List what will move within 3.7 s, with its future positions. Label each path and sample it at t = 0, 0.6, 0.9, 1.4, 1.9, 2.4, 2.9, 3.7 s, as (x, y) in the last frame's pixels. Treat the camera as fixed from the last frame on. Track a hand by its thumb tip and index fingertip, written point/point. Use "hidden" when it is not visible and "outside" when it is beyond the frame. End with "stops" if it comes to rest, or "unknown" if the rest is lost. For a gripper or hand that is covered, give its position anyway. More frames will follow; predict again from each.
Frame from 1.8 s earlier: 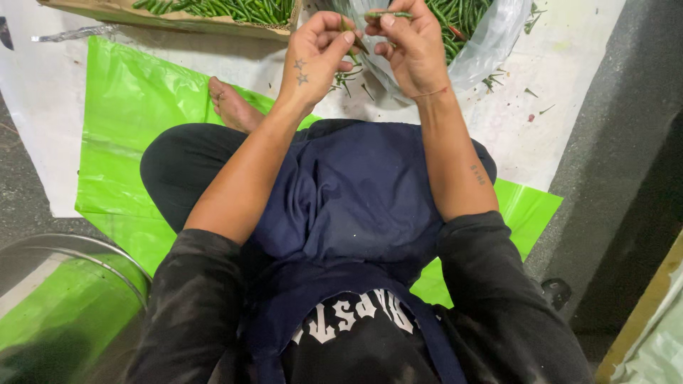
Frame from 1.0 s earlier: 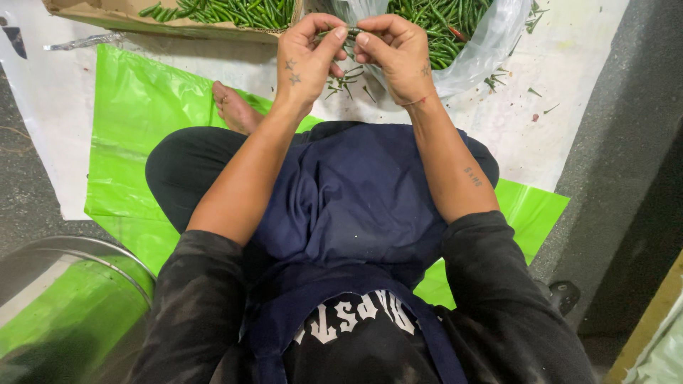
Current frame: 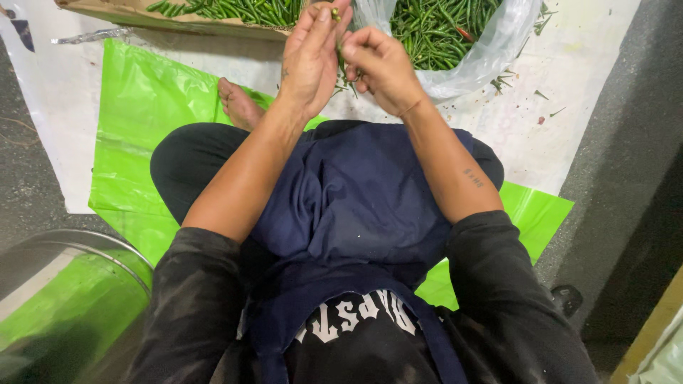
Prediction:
small bunch of green chilies: hidden hidden hidden hidden hidden (374, 31) (364, 39) (372, 47)
left hand: (321, 13)/(330, 11) (349, 37)/(352, 38) (347, 39)/(350, 44) (351, 50)/(355, 44) (355, 45)/(360, 42) (355, 31)/(360, 14) (356, 35)/(352, 34) (349, 66)/(336, 5)
right hand: (350, 48)/(351, 46) (356, 43)/(360, 42) (366, 51)/(365, 54) outside/(423, 4) (446, 5)/(456, 9) (380, 43)/(382, 40) (359, 47)/(360, 46) (350, 54)/(350, 58)

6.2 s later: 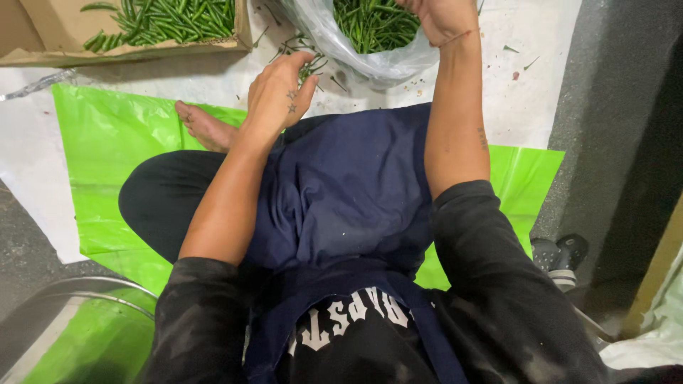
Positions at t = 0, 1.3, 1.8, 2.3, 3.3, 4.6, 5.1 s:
handful of green chilies: hidden hidden (345, 24) (325, 35) (336, 34) hidden hidden
left hand: (314, 80)/(308, 57) (315, 78)/(310, 55) (332, 56)/(327, 45) (314, 44)/(317, 40) (305, 46)/(309, 45) unknown

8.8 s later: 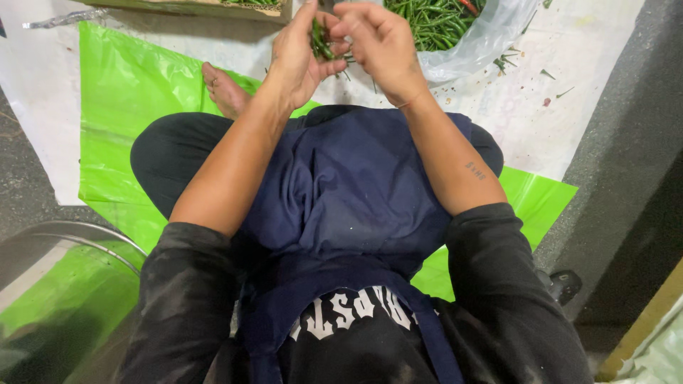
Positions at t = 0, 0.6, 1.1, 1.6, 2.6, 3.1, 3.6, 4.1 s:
handful of green chilies: (319, 39) (330, 50) (314, 32) (332, 43) (309, 39) hidden hidden hidden
left hand: outside/(334, 21) (354, 49)/(352, 45) (331, 28)/(332, 30) (326, 32)/(333, 38) (323, 33)/(332, 42) outside outside (341, 23)/(339, 17)
right hand: (361, 20)/(347, 13) (351, 22)/outside (347, 42)/(344, 28) (357, 42)/(353, 34) unknown

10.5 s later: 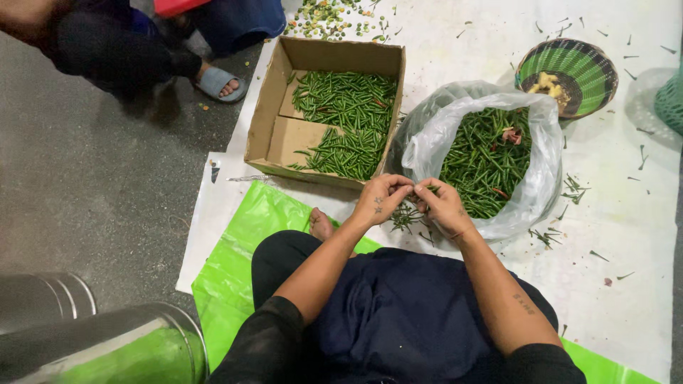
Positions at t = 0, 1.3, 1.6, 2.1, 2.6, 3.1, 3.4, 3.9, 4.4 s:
small bunch of green chilies: hidden hidden hidden hidden hidden (474, 187) (429, 184) stops
left hand: (407, 187)/(409, 182) (404, 189)/(403, 192) (404, 194)/(402, 193) (404, 194)/(403, 187) (405, 194)/(404, 188) (405, 193)/(404, 187) (411, 191)/(413, 187) (407, 188)/(409, 192) (410, 192)/(408, 197)

